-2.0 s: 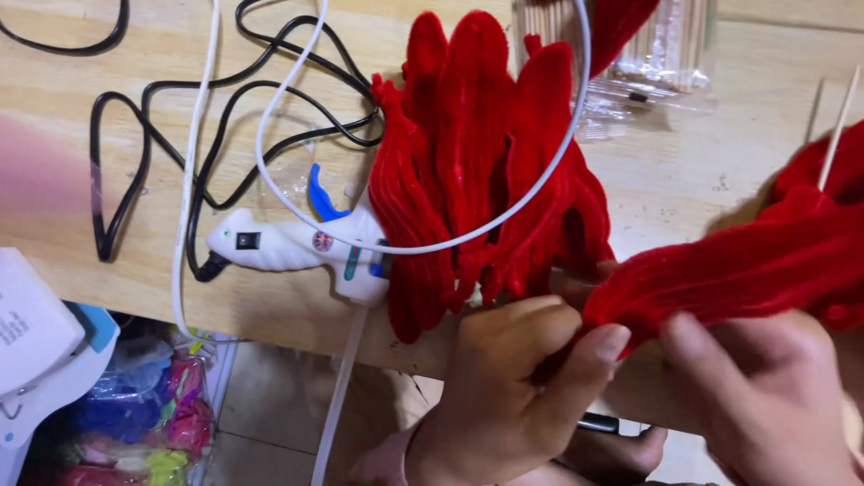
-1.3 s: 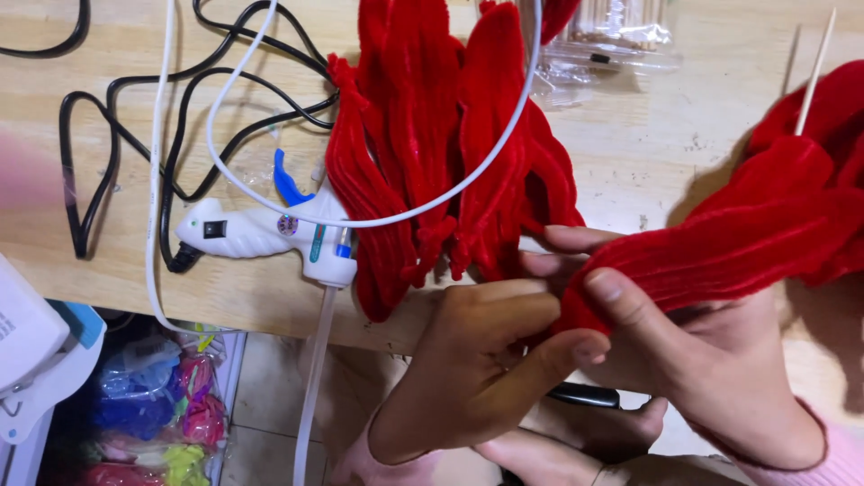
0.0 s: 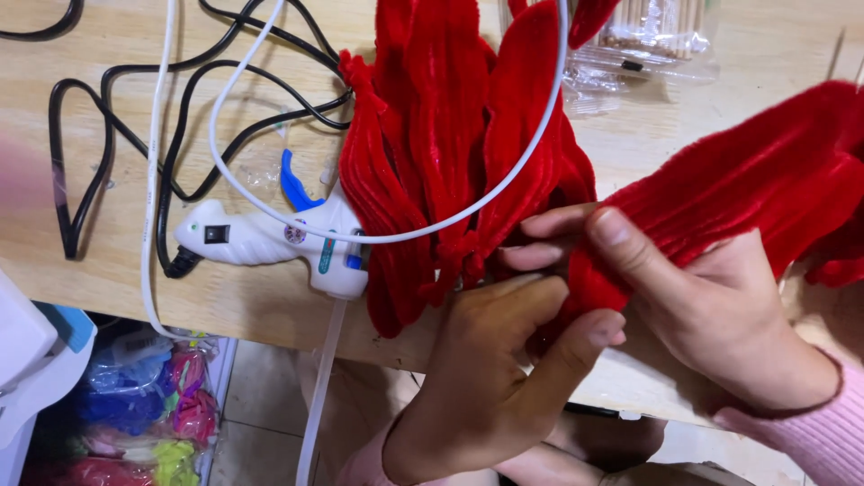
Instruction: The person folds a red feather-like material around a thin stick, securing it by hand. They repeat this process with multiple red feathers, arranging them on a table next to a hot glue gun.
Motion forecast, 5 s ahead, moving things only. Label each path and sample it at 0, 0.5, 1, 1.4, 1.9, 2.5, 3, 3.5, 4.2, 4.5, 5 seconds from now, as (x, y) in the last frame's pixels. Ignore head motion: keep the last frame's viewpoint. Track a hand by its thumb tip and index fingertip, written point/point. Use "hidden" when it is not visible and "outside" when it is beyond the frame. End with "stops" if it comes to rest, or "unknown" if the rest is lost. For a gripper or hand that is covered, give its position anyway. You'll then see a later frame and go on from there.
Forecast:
red fuzzy pipe-cleaner petal: (709, 189) (715, 195) (694, 176) (695, 185) (712, 141) (697, 122) (725, 132) (682, 138) (656, 131) (637, 127) (630, 130)
left hand: (612, 321)/(550, 365) (591, 299)/(571, 330) (592, 297)/(586, 324) (596, 296)/(598, 321) (614, 260)/(633, 289) (603, 244)/(598, 277) (604, 254)/(629, 287) (597, 258)/(609, 289) (575, 251)/(585, 285) (571, 248)/(580, 287) (574, 249)/(586, 277)
right hand: (605, 214)/(535, 235) (605, 211)/(529, 218) (608, 204)/(550, 247) (574, 244)/(545, 225) (596, 222)/(558, 194) (604, 202)/(552, 182) (602, 188)/(557, 199) (622, 164)/(601, 229) (625, 179)/(615, 183) (665, 146)/(656, 183) (662, 145)/(633, 155)

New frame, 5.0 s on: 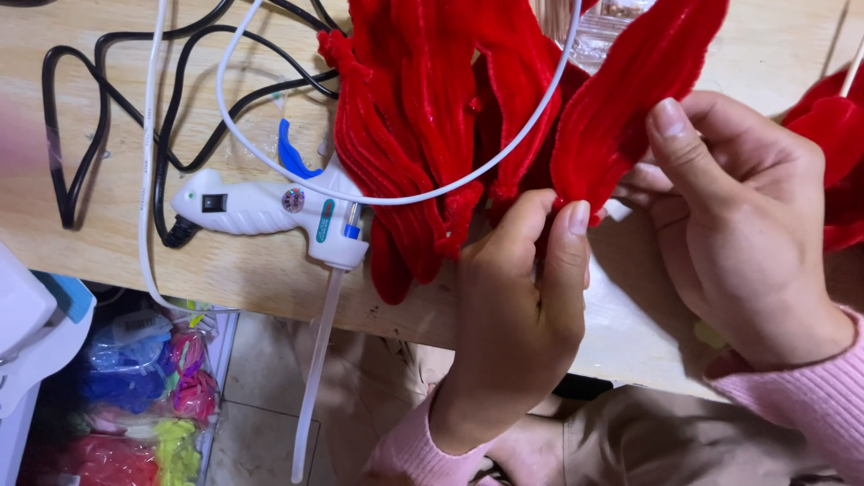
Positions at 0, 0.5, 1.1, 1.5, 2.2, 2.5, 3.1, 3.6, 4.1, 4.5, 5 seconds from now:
red fuzzy pipe-cleaner petal: (632, 94) (642, 94) (666, 98) (678, 99) (690, 98) (700, 107) (707, 122) (693, 116) (660, 87) (697, 108) (689, 102)
left hand: (573, 213)/(585, 244) (575, 214)/(575, 258) (578, 218)/(587, 250) (582, 220)/(594, 255) (576, 218)/(585, 259) (579, 217)/(582, 270) (575, 219)/(590, 244) (580, 219)/(583, 257) (566, 213)/(587, 237) (583, 221)/(589, 232) (605, 225)/(593, 254)
right hand: (664, 112)/(635, 124) (651, 116)/(639, 150) (639, 130)/(617, 108) (636, 133)/(617, 123) (635, 140)/(611, 162) (625, 139)/(616, 194) (638, 133)/(622, 154) (608, 173)/(595, 217) (621, 160)/(599, 156) (609, 165)/(586, 190) (615, 150)/(581, 179)

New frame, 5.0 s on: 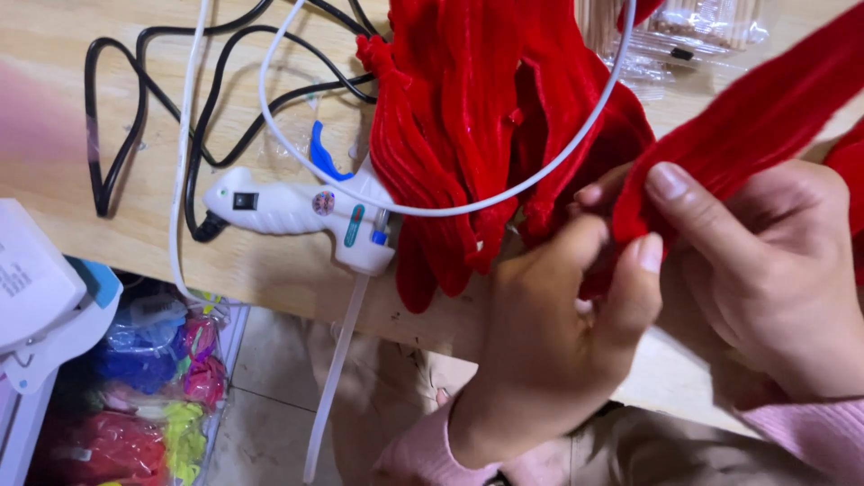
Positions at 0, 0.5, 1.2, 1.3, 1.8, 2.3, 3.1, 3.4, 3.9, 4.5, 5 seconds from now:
red fuzzy pipe-cleaner petal: (743, 128) (767, 154) (750, 152) (757, 153) (783, 198) outside outside outside outside outside outside
left hand: (647, 252)/(627, 278) (641, 240)/(618, 215) (619, 221)/(605, 217) (637, 229)/(616, 215) (664, 328)/(639, 276) outside/(770, 484) outside outside outside outside outside
right hand: (656, 171)/(616, 198) (678, 160)/(630, 183) (654, 177)/(649, 191) (649, 174)/(619, 180) (680, 207)/(623, 233) (811, 384)/(744, 392) outside outside outside outside outside

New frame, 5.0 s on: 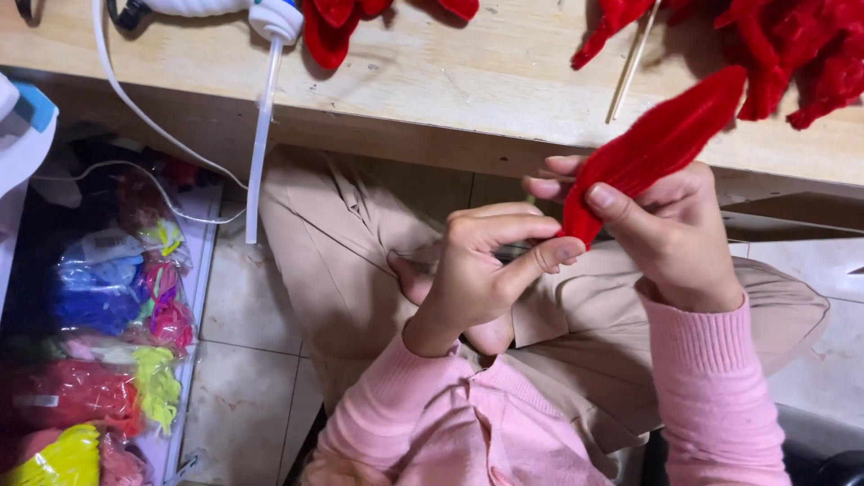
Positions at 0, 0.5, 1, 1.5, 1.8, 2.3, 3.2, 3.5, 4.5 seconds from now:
red fuzzy pipe-cleaner petal: (651, 151) (622, 172) (613, 162) (599, 147) (589, 143) (595, 165) (528, 133) (565, 121) (611, 62)
left hand: (579, 246)/(572, 240) (554, 214)/(555, 225) (554, 227)/(551, 253) (547, 214)/(547, 235) (548, 222)/(547, 241) (559, 231)/(555, 250) (506, 218)/(507, 240) (530, 210)/(535, 228) (553, 159)/(549, 215)
right hand: (590, 194)/(569, 199) (568, 210)/(544, 203) (556, 209)/(545, 230) (559, 194)/(549, 222) (589, 180)/(566, 180) (571, 203)/(552, 226) (517, 182)/(476, 224) (528, 179)/(498, 209) (514, 135)/(511, 143)

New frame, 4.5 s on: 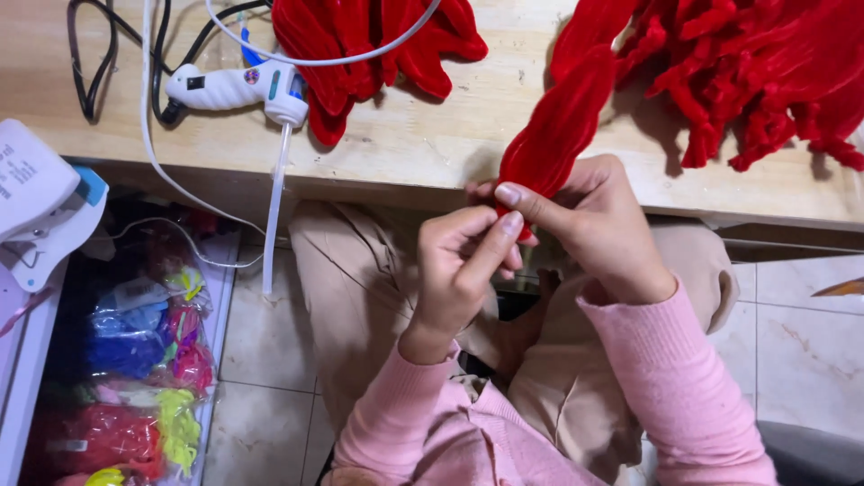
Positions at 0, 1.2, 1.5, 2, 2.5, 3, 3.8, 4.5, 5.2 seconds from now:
red fuzzy pipe-cleaner petal: (558, 135) (552, 136) (578, 134) (567, 128) (583, 138) (596, 140) (609, 143) (598, 149) (584, 202)
left hand: (519, 213)/(521, 260) (510, 218)/(526, 240) (523, 223)/(537, 240) (516, 214)/(530, 243) (536, 222)/(543, 252) (523, 201)/(534, 207) (574, 244)/(554, 253) (566, 235)/(571, 263) (606, 156)/(591, 169)
right hand: (484, 196)/(483, 202) (516, 158)/(515, 160) (519, 183)/(505, 178) (513, 179)/(535, 226) (531, 161)/(494, 178) (528, 172)/(494, 175) (546, 167)/(505, 185) (530, 191)/(515, 185) (556, 245)/(556, 263)

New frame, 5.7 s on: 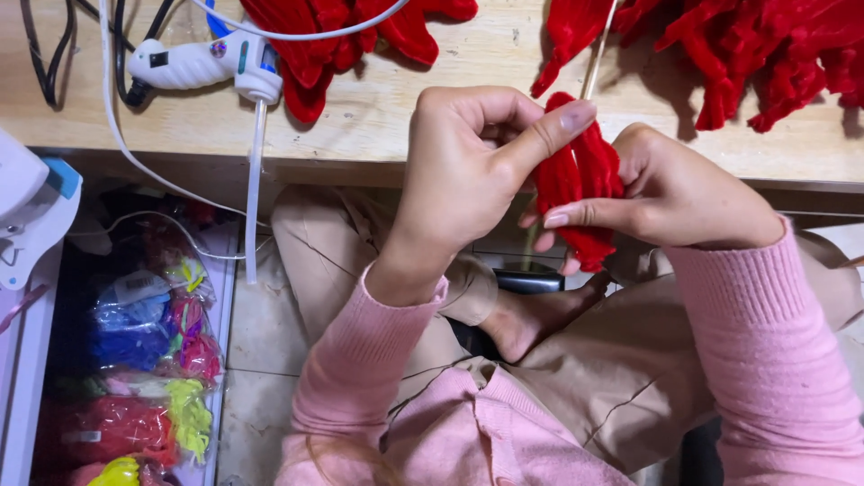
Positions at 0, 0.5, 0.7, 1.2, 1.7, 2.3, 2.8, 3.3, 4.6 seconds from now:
red fuzzy pipe-cleaner petal: (578, 178) (578, 174) (580, 178) (567, 178) (569, 180) (574, 178) (565, 185) (554, 197) (619, 138)
left hand: (589, 106)/(563, 164) (570, 102)/(569, 134) (570, 105)/(565, 147) (570, 111)/(569, 145) (578, 129)/(566, 144) (596, 147)/(568, 135) (570, 101)/(564, 150) (561, 109)/(563, 121) (559, 216)/(551, 240)
right hand: (553, 231)/(556, 248) (553, 248)/(571, 255) (556, 245)/(574, 254) (543, 237)/(555, 256) (547, 203)/(549, 246) (548, 198)/(599, 226) (540, 217)/(563, 248) (533, 228)/(581, 247) (647, 125)/(563, 139)

